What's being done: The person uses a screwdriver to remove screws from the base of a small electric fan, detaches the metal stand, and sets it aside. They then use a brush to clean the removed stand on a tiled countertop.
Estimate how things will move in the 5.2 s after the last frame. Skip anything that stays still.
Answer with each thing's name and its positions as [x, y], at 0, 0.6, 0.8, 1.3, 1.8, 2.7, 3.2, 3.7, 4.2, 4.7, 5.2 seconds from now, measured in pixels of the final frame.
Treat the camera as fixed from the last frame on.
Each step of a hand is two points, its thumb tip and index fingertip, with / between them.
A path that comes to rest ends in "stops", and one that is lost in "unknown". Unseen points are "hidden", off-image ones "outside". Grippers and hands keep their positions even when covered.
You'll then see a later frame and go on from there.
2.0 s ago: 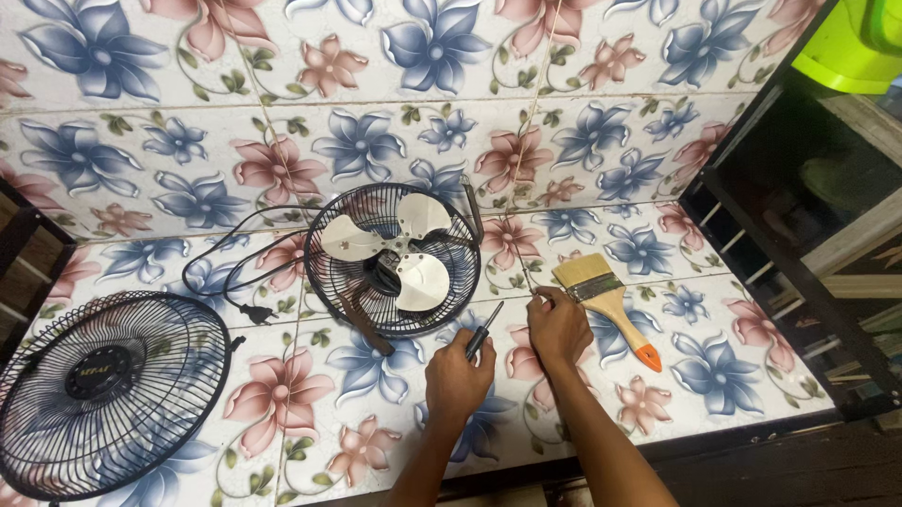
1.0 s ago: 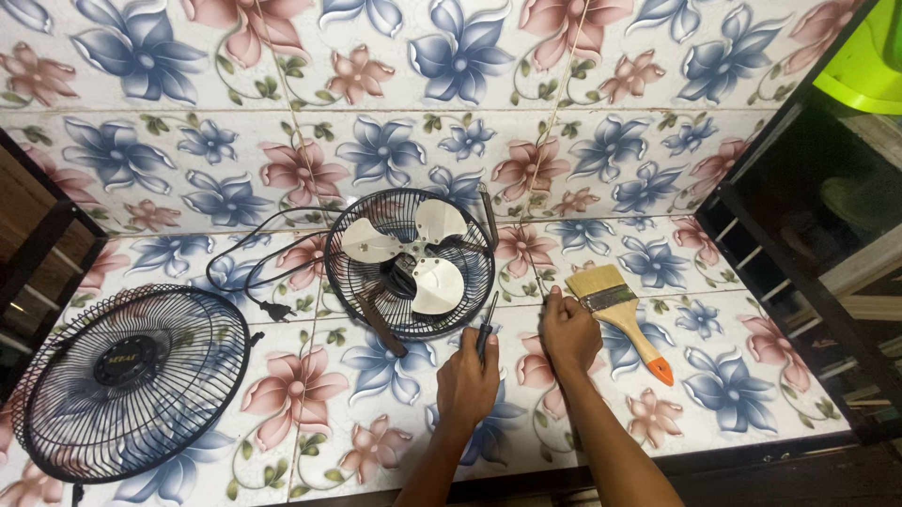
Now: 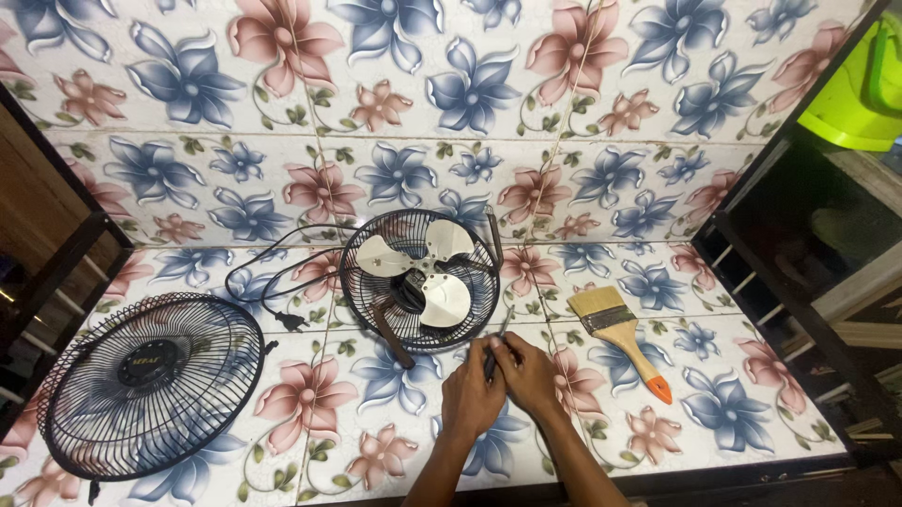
black-handled screwdriver: [495, 348] [517, 334] [514, 330] [516, 332] [519, 328] [505, 266] [475, 241] [337, 271] [214, 321] [212, 336] [257, 372]
fan body with white blades and rear cage: [421, 273] [421, 273] [421, 273] [421, 273] [420, 276] [414, 233] [361, 200] [198, 248] [58, 335] [69, 350] [99, 347]
left hand: [501, 362]/[490, 341] [398, 347]/[374, 353] [350, 321]/[346, 326] [378, 312]/[379, 313] [379, 317]/[378, 325] [368, 292]/[366, 286] [316, 276]/[315, 263] [154, 338]/[167, 327] [13, 417]/[37, 415] [15, 427]/[42, 423] [10, 420]/[22, 437]
right hand: [496, 340]/[501, 351] [508, 336]/[514, 347] [504, 335]/[512, 344] [505, 336]/[512, 341] [504, 323]/[515, 327] [485, 272]/[501, 251] [451, 243]/[472, 207] [321, 281]/[337, 247] [196, 331]/[205, 321] [199, 342]/[202, 343] [259, 385]/[267, 358]

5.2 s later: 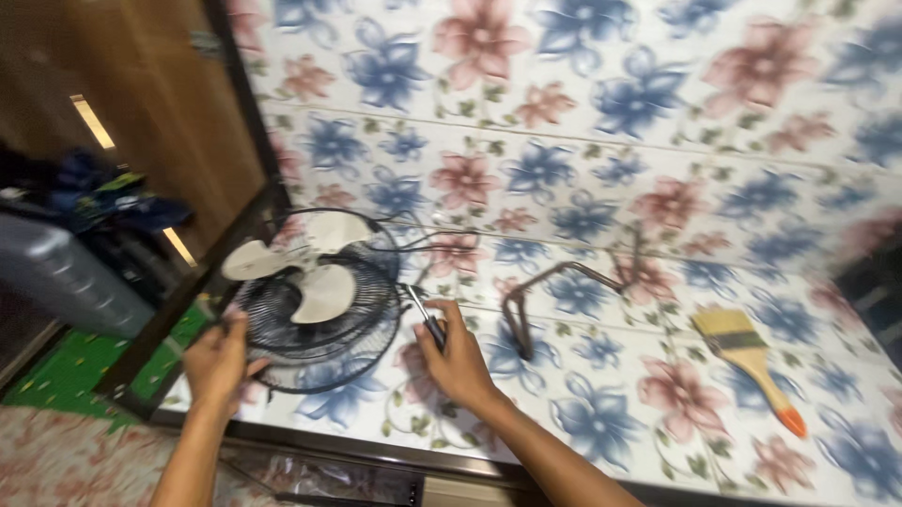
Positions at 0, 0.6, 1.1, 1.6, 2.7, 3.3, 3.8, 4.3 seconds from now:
black-handled screwdriver: [430, 321] [730, 396] [714, 388] [705, 384] [708, 392] stops
fan body with white blades and rear cage: [310, 272] [346, 263] stops
bent brown metal fan stand: [567, 265] [567, 265] [591, 270] [586, 267] [589, 261] [572, 272] [565, 275] [570, 289]
wide paintbrush with orange-tipped handle: [744, 358] [744, 358] [744, 358] [744, 358] [787, 366] [797, 374] [796, 383] [790, 392]
left hand: [242, 314]/[244, 330] [561, 355]/[535, 319] [563, 348]/[553, 337] [554, 346]/[542, 332] [538, 338]/[529, 325] [512, 337]/[496, 319] [507, 322]/[498, 312] [511, 322]/[486, 304]
right hand: [429, 332]/[434, 311] [727, 400]/[739, 394] [711, 391]/[728, 384] [703, 385]/[726, 376] [818, 416]/[812, 411] [827, 418]/[822, 425] [818, 417]/[825, 410] [816, 416]/[837, 420]

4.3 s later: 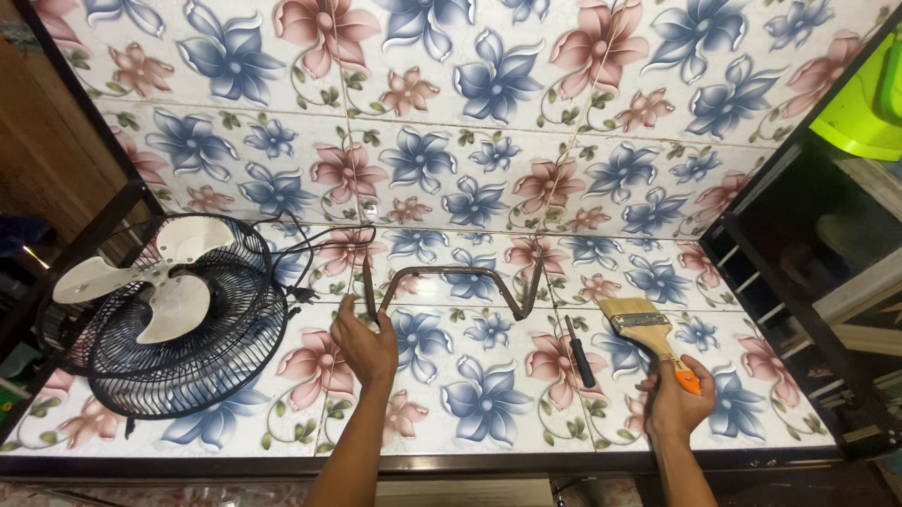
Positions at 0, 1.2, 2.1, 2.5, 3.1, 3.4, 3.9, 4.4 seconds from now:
bent brown metal fan stand: [448, 269] [450, 263] [439, 262] [433, 261] [438, 238] [440, 227] [439, 221] [440, 218]
wide paintbrush with orange-tipped handle: [650, 338] [671, 334] [534, 300] [533, 302] [542, 293] [535, 290] [526, 287] [530, 270]
left hand: [385, 311]/[357, 297] [452, 325]/[430, 289] [444, 315]/[398, 284] [461, 304]/[435, 272] unknown
right hand: [664, 358]/[681, 357] [691, 359]/[683, 342] [543, 334]/[547, 312] [536, 343]/[547, 318] [542, 334]/[554, 312] [537, 330]/[549, 309] [523, 326]/[538, 307] [534, 292]/[542, 273]

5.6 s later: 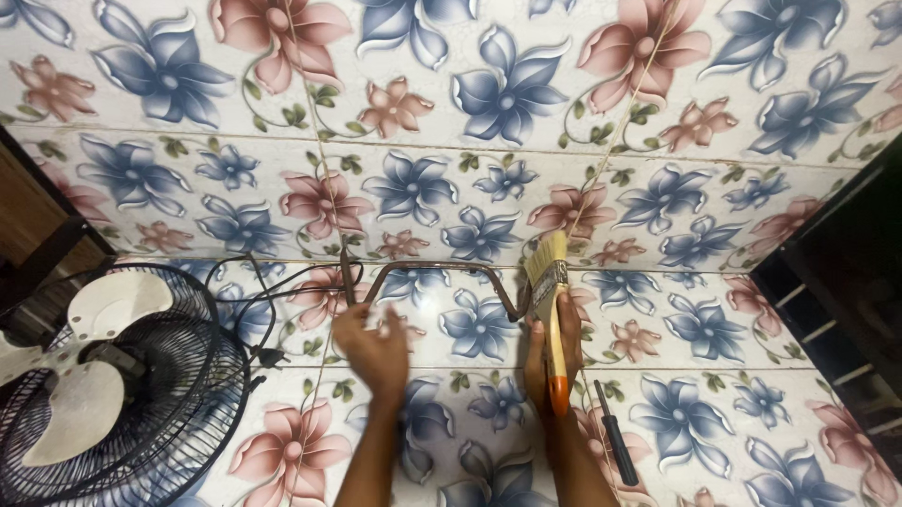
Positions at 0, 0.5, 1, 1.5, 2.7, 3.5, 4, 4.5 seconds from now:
wide paintbrush with orange-tipped handle: [551, 307] [556, 295] [547, 301] [570, 313] [552, 318] [536, 325] [520, 326] [527, 295]
left hand: [396, 311]/[375, 303] [375, 305]/[350, 284] [377, 308]/[358, 299] [377, 305]/[357, 294] [374, 300]/[357, 295] stops
right hand: [542, 325]/[565, 297] [549, 311]/[577, 284] [544, 312]/[563, 283] [551, 314]/[589, 295] [538, 311]/[555, 281] [531, 323]/[520, 302] [546, 338]/[512, 304] [545, 320]/[525, 272]

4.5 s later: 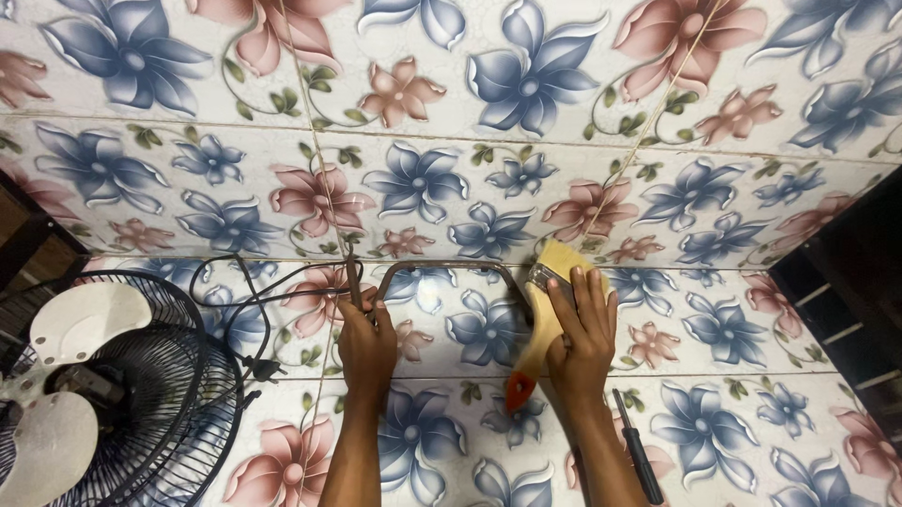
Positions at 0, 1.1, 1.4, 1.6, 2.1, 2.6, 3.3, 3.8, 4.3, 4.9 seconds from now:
wide paintbrush with orange-tipped handle: [551, 308] [522, 315] [546, 309] [569, 305] [610, 312] [614, 307] [525, 318] [536, 309] [514, 314] [517, 311]
left hand: [379, 304]/[365, 299] [369, 292]/[365, 296] [369, 293]/[366, 292] [367, 292]/[367, 290] [364, 293]/[367, 287] [364, 292]/[365, 287] [366, 294]/[368, 291] [366, 297]/[368, 291] stops
right hand: [570, 335]/[550, 284] [542, 337]/[528, 296] [559, 329]/[550, 283] [553, 306]/[576, 280] [585, 307]/[582, 312] [592, 305]/[587, 309] [540, 341]/[526, 294] [553, 330]/[549, 301] [535, 330]/[527, 298] [540, 330]/[533, 298]

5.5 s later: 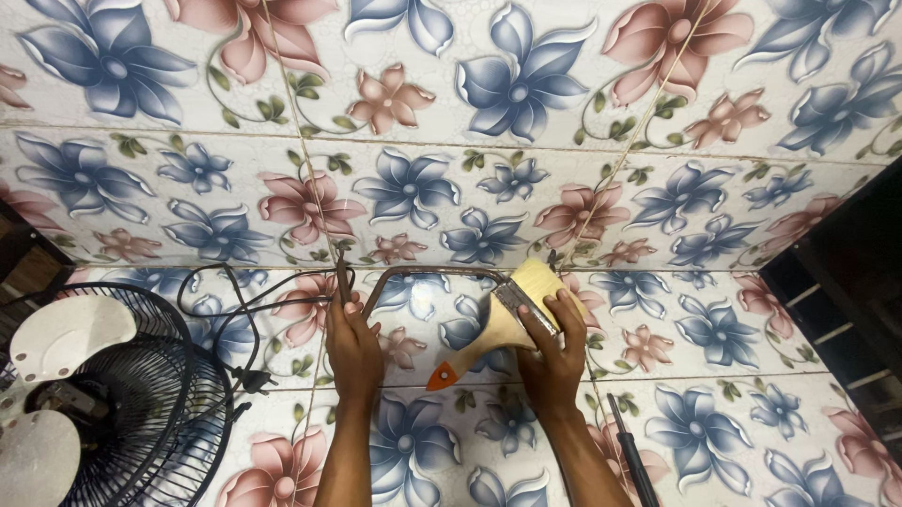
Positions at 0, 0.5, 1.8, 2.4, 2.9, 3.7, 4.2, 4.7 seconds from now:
wide paintbrush with orange-tipped handle: [509, 321] [508, 321] [588, 324] [589, 312] [580, 315] [582, 315] [575, 321] [586, 332]
left hand: [350, 303]/[346, 284] [406, 319]/[388, 303] [353, 303]/[347, 281] stops
right hand: [519, 337]/[522, 309] [521, 336]/[523, 308] [568, 315]/[569, 304] [561, 316]/[562, 324] [554, 315]/[561, 315] [553, 320]/[558, 321] [553, 321]/[557, 320] [564, 319]/[571, 315]

